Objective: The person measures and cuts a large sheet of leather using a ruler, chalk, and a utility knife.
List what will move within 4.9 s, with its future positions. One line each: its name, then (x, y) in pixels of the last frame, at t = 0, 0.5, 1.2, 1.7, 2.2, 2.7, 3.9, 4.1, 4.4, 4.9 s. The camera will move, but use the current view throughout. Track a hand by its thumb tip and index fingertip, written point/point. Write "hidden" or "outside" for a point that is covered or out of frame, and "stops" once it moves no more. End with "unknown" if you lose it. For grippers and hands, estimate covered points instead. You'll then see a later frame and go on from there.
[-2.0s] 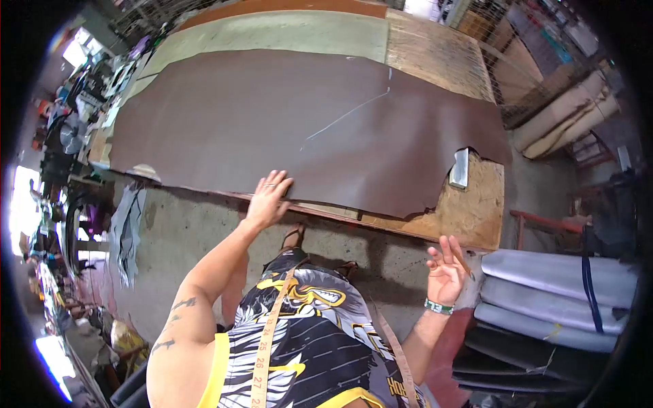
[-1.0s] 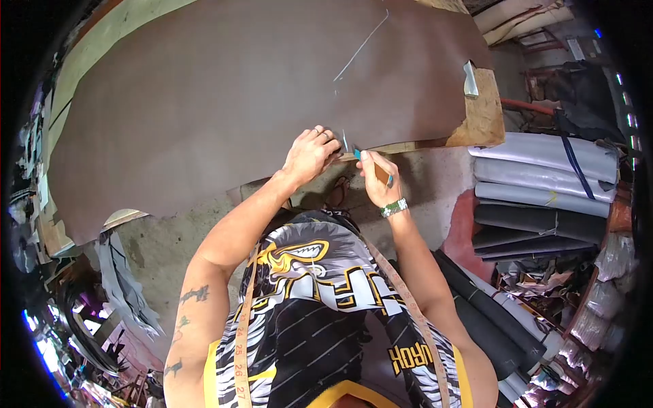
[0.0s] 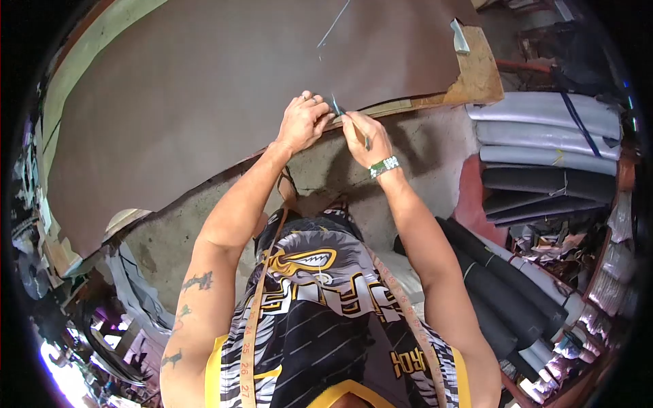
large brown leather sheet: (209, 82) (205, 82) (211, 78) (211, 78) (215, 71) (212, 69) (220, 63) (221, 61) (215, 59) (206, 48)
knife with blue tape and wooden handle: (352, 125) (377, 122) (360, 130) (352, 131) (345, 118) (345, 120) (343, 107) (341, 101) (336, 83) (326, 53)
left hand: (330, 115)/(325, 114) (331, 115)/(329, 110) (332, 119)/(330, 116) (330, 120)/(328, 117) (330, 110)/(325, 107) (324, 111)/(322, 100) (321, 108)/(324, 101) (319, 107)/(317, 102) (314, 97)/(312, 93) (301, 80)/(293, 78)
right hand: (347, 117)/(347, 120) (369, 110)/(366, 109) (359, 127)/(356, 120) (351, 130)/(350, 127) (344, 119)/(344, 113) (345, 121)/(346, 114) (341, 99)/(344, 98) (338, 95)/(341, 97) (334, 81)/(337, 76) (325, 50)/(329, 48)

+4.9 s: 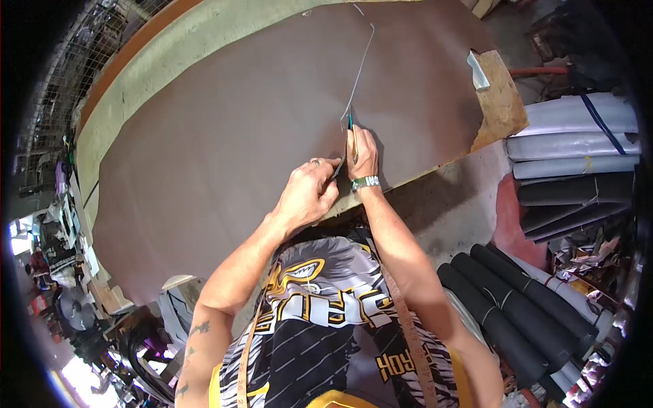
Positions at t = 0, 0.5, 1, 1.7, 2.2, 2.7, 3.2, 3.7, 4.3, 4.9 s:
large brown leather sheet: (235, 143) (221, 121) (217, 112) (227, 89) (239, 64) (254, 51) (265, 77) (284, 51) (284, 46) (249, 74)
knife with blue tape and wooden handle: (351, 135) (346, 115) (349, 102) (365, 60) (374, 40) (383, 26) (388, 28) (389, 35) (386, 33) (378, 31)
left hand: (332, 183)/(324, 181) (308, 165)/(297, 166) (284, 150)/(270, 152) (274, 131)/(261, 133) (265, 107)/(259, 103) (230, 79)/(228, 72) (276, 139)/(260, 133) (372, 46)/(355, 24) (367, 38)/(362, 34) (370, 40)/(363, 42)
right hand: (350, 133)/(353, 127) (345, 117)/(350, 111) (347, 99)/(352, 96) (363, 57)/(365, 57) (373, 36)/(373, 38) (382, 23)/(379, 22) (388, 29)/(386, 30) (388, 36)/(386, 35) (385, 36)/(382, 36) (376, 32)/(373, 36)

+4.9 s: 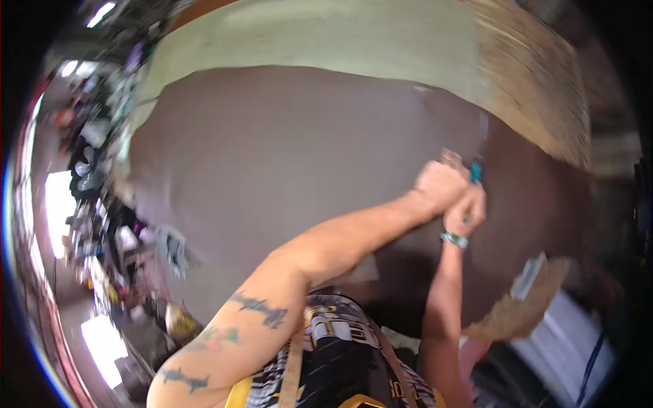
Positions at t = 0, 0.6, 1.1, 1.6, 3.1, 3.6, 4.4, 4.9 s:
large brown leather sheet: (291, 163) (317, 150) (314, 151) (311, 146) (293, 138) (289, 136) (272, 135) (276, 153)
knife with blue tape and wooden handle: (473, 186) (474, 190) (480, 180) (485, 169) (487, 146) (490, 140) (492, 123) (546, 265)
left hand: (457, 188)/(451, 180) (454, 174)/(455, 167) (455, 175)/(461, 168) (459, 168)/(465, 164) (473, 145)/(479, 138) (474, 143)/(483, 137) (462, 124)/(461, 118) (447, 216)/(462, 191)
right hand: (469, 187)/(465, 184) (472, 191)/(474, 184) (477, 179)/(480, 173) (484, 168)/(487, 162) (483, 149)/(485, 145) (490, 138)/(490, 139) (494, 120)/(489, 120) (552, 269)/(545, 248)

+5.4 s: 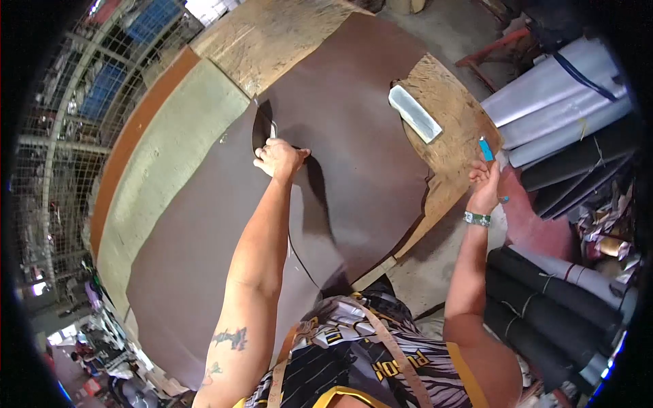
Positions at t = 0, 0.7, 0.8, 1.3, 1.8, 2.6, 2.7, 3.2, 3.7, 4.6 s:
smaller brown leather piece: (352, 153) (225, 149) (166, 167) outside outside outside outside (240, 400) (244, 407) (240, 392)
knife with blue tape and wooden handle: (491, 163) (447, 161) (412, 150) hidden hidden hidden hidden hidden hidden hidden
left hand: (306, 154)/(275, 149) (79, 239)/(84, 216) (70, 302)/(67, 285) outside outside outside outside outside outside outside
right hand: (498, 164)/(481, 156) (470, 167)/(437, 166) (430, 149)/(400, 155) (344, 175)/(327, 191) outside/(239, 400) outside outside outside outside (230, 397)/(228, 391)

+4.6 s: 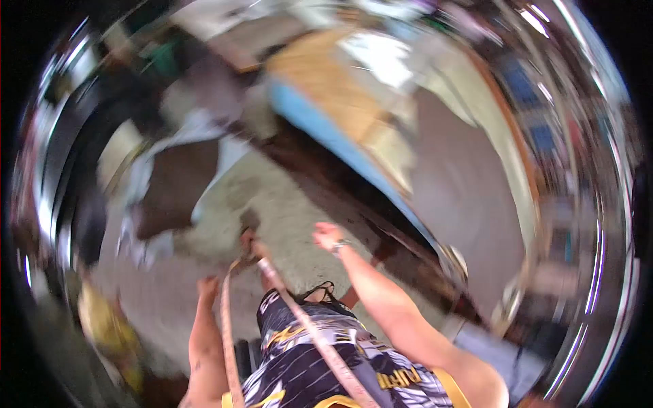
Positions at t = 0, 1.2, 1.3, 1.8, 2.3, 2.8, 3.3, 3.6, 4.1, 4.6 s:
large brown leather sheet: (469, 199) (469, 199) (469, 199) (469, 199) (469, 199) (469, 199) (469, 199) (469, 199) (453, 216) (457, 214)
left hand: (218, 278)/(220, 277) (499, 295)/(501, 293) (499, 297)/(502, 294) (500, 295)/(502, 289) (500, 288)/(502, 280) (499, 288)/(502, 280) (501, 291)/(503, 282) (496, 288)/(498, 278) (438, 229)/(430, 231) (451, 232)/(444, 240)
right hand: (313, 235)/(313, 225) (404, 356)/(405, 357) (416, 356)/(414, 356) (514, 310)/(514, 309) (509, 312)/(509, 310) (510, 305)/(511, 305) (513, 302)/(514, 302) (506, 309)/(507, 307) (492, 308)/(488, 309) (492, 302)/(485, 304)

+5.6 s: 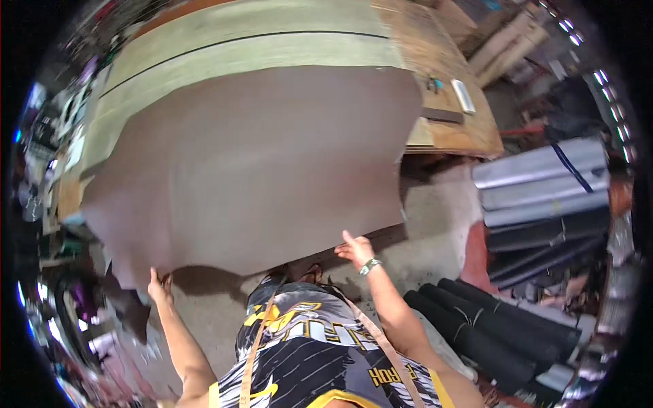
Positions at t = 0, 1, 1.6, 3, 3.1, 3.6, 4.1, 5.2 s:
large brown leather sheet: (260, 168) (277, 154) (270, 162) (270, 162) (270, 162) (270, 162) (270, 162) (224, 176)
long metal ruler: (441, 115) (441, 115) (433, 113) (233, 101) (244, 104) (305, 48) (284, 116) (187, 144)
left hand: (151, 267)/(158, 267) (237, 117)/(213, 114) (229, 116)/(199, 126) (176, 91)/(165, 102) (176, 85)/(166, 96) (230, 120)/(209, 114) (237, 129)/(210, 132) (100, 184)/(112, 200)
right hand: (345, 230)/(340, 242) (421, 120)/(419, 120) (442, 120)/(434, 107) unknown

